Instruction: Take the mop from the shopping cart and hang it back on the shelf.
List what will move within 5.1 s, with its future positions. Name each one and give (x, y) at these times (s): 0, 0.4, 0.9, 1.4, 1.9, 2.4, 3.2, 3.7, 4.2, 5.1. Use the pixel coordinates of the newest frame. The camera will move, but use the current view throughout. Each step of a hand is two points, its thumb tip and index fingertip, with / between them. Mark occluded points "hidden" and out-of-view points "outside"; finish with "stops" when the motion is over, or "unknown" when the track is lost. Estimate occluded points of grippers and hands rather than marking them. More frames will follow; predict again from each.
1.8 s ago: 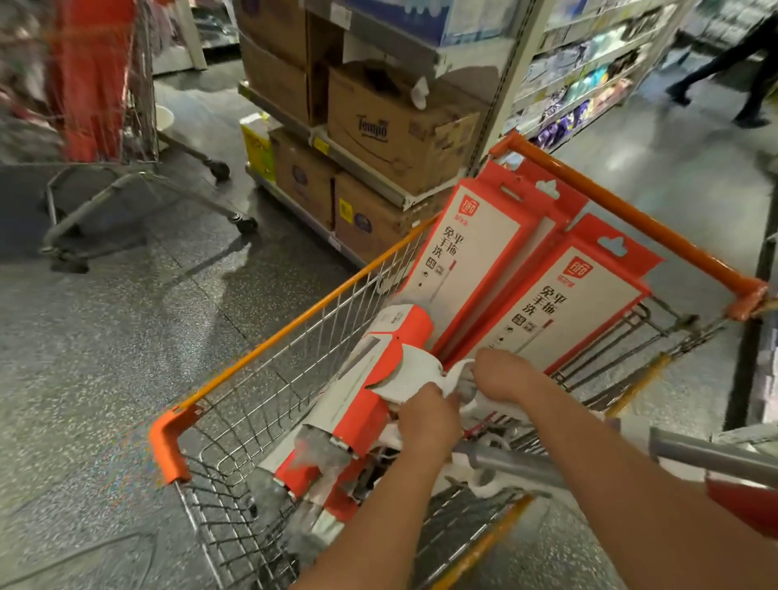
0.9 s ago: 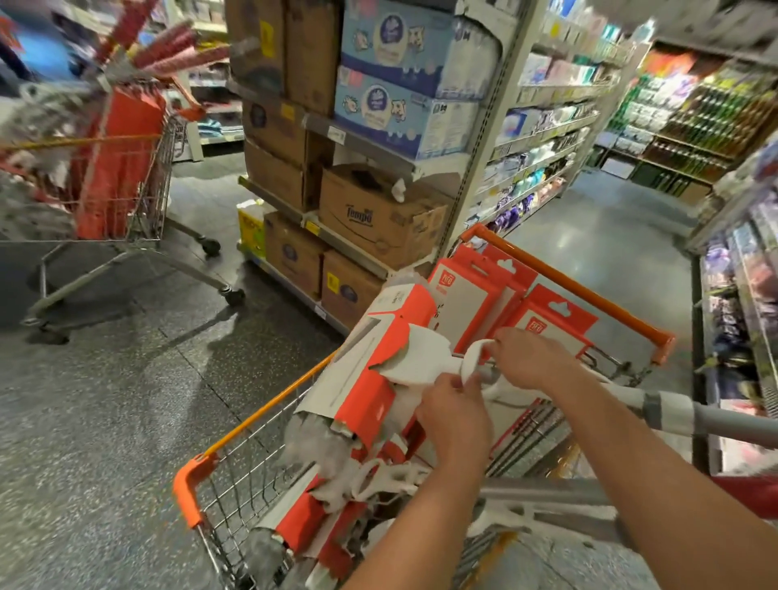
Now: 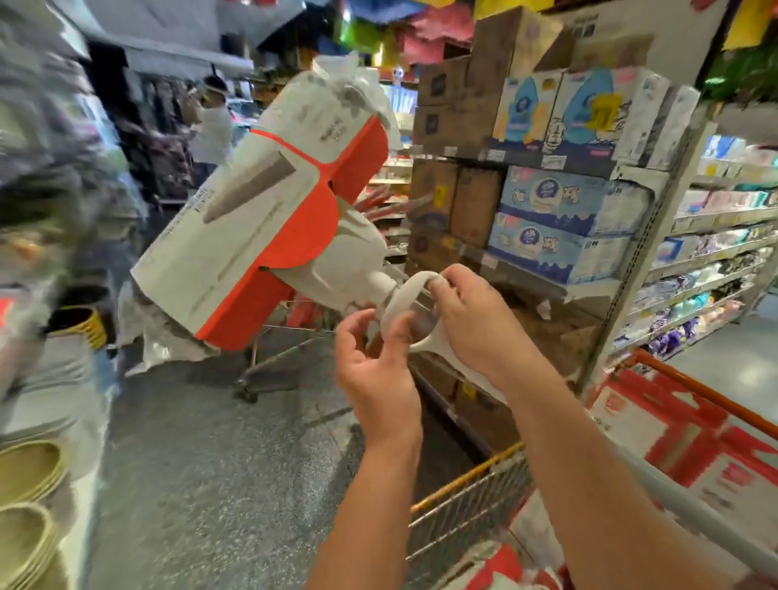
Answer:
sponge mop with grey and red pole: (498, 383) (272, 382) hidden hidden hidden hidden hidden hidden hidden hidden
left hand: (405, 310)/(382, 308) (146, 246)/(76, 223) unknown
right hand: (432, 268)/(424, 288) (216, 185)/(210, 229) unknown

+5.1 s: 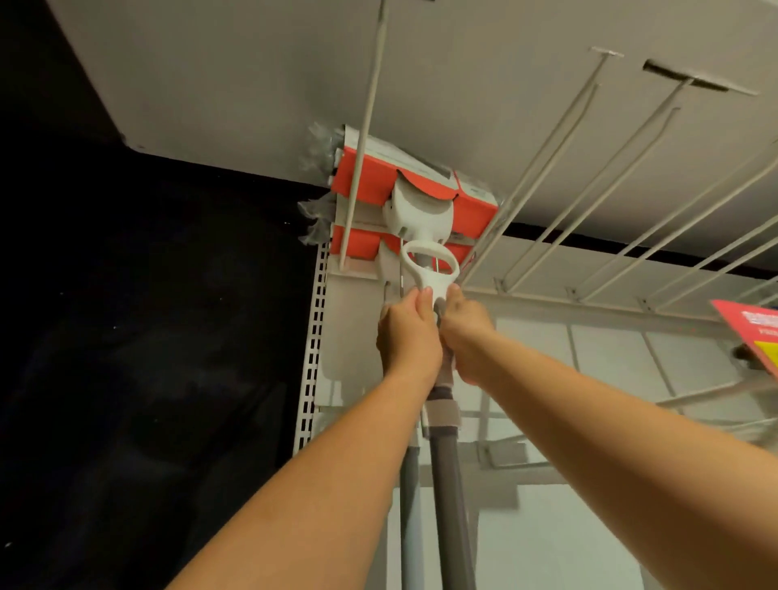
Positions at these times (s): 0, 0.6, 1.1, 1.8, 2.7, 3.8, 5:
sponge mop with grey and red pole: (441, 411) (408, 416) (419, 441) hidden hidden hidden hidden
left hand: (421, 287)/(438, 302) (400, 352)/(398, 321) (418, 452)/(419, 434) unknown
right hand: (451, 282)/(429, 313) (420, 355)/(412, 364) (476, 466)/(495, 474) unknown

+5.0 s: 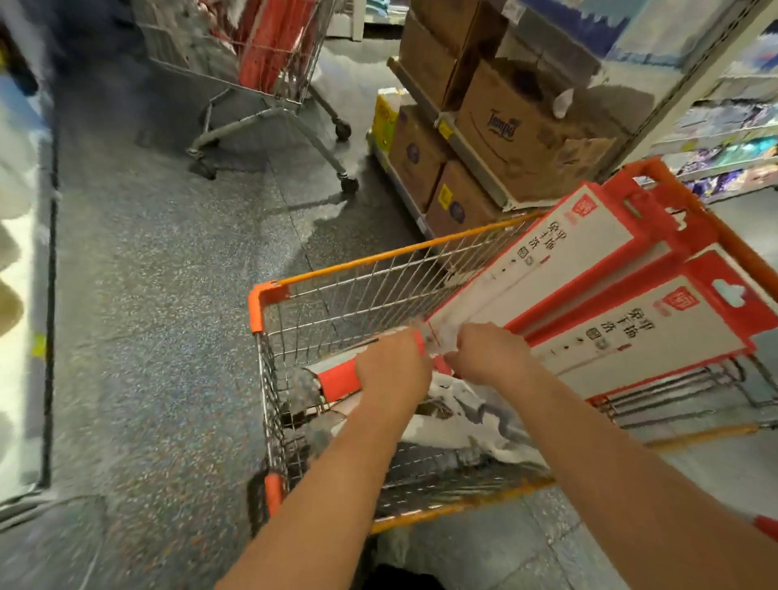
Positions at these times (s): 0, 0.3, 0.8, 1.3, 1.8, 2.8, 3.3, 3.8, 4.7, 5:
sponge mop with grey and red pole: (504, 426) (504, 426) (494, 429) (496, 440) (532, 511) hidden hidden hidden hidden hidden
left hand: (426, 345)/(413, 332) (425, 367)/(403, 373) (425, 375)/(409, 381) (436, 377)/(408, 374) (460, 395)/(447, 375) unknown
right hand: (447, 344)/(459, 347) (447, 356)/(457, 364) (435, 366)/(430, 365) (441, 375)/(440, 380) (474, 390)/(476, 412) unknown

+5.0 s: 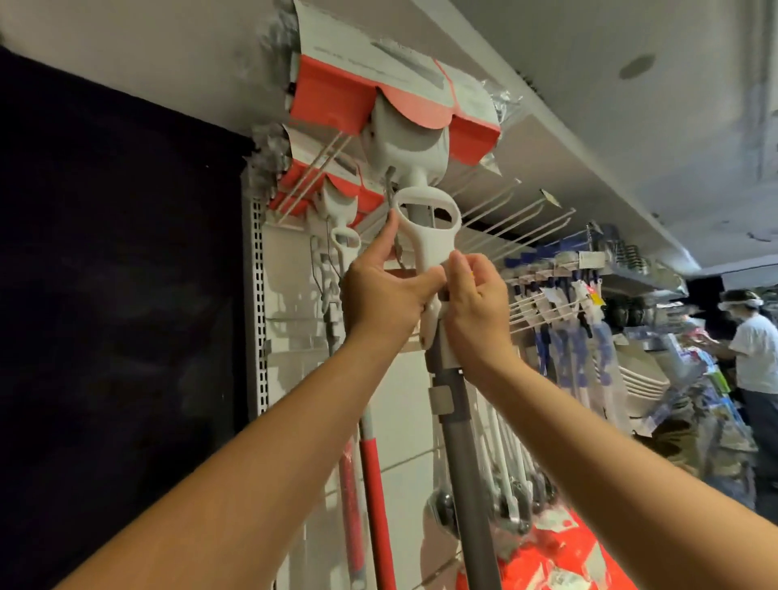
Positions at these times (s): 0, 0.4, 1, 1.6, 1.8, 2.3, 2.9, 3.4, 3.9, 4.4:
sponge mop with grey and red pole: (449, 399) (429, 310) (422, 263) (388, 277) (379, 295) (367, 308) (374, 313) (374, 313) (374, 313) hidden
left hand: (456, 266)/(394, 211) (441, 205)/(396, 152) (444, 181)/(416, 132) (409, 213)/(387, 174) (391, 238)/(368, 201) (368, 279)/(367, 252) (388, 368)/(389, 347) (456, 462)/(454, 440) outside unknown
right hand: (453, 252)/(441, 271) (444, 196)/(431, 213) (440, 176)/(425, 185) (410, 208)/(397, 216) (391, 227)/(382, 236) (377, 267)/(368, 260) (404, 361)/(403, 350) (502, 483)/(520, 480) outside unknown

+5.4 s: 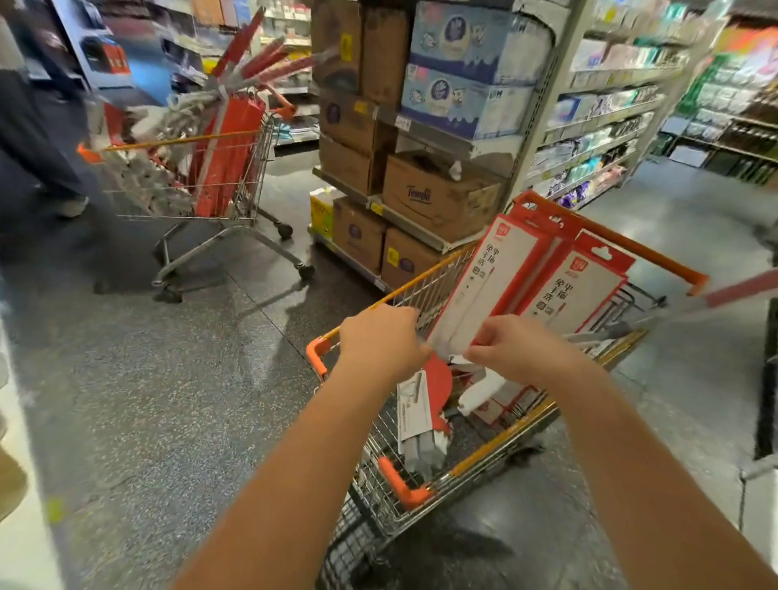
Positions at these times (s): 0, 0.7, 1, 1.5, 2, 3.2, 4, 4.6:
mop with white Y-shaped head: (608, 333) (608, 333) (608, 333) (608, 333) (608, 333) (622, 320) outside outside
left hand: (430, 337)/(413, 325) (531, 314)/(517, 313) (548, 320)/(526, 315) (547, 338)/(524, 335) (526, 343)/(507, 351) (541, 340)/(537, 347) (729, 324)/(705, 325) outside
right hand: (460, 346)/(475, 350) (548, 306)/(556, 307) (563, 313)/(565, 313) (554, 328)/(558, 326) (524, 330)/(524, 328) (538, 324)/(532, 330) (735, 285)/(709, 305) outside

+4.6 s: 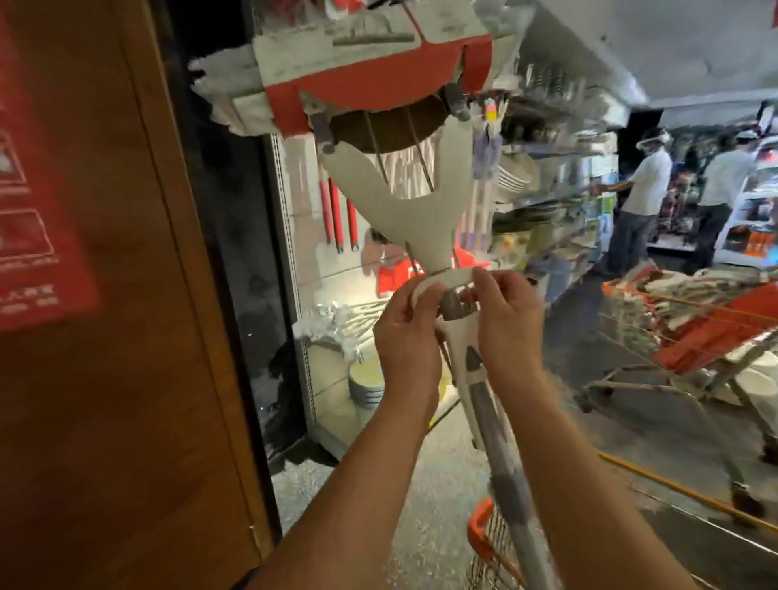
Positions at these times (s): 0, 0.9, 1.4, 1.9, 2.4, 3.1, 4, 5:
mop with white Y-shaped head: (498, 456) (343, 229) (305, 189) (353, 156) (378, 132) (372, 102) (366, 116) (360, 135)
left hand: (436, 286)/(440, 275) (344, 170)/(346, 157) (322, 129)/(323, 121) (354, 101)/(356, 95) (375, 66)/(376, 67) (380, 28)/(377, 31) (354, 59)/(352, 61) (353, 102)/(350, 96)
right hand: (479, 268)/(466, 282) (367, 164)/(349, 192) (341, 127)/(325, 152) (371, 97)/(355, 119) (385, 64)/(371, 83) (383, 31)/(369, 36) (361, 57)/(351, 67) (357, 97)/(349, 98)

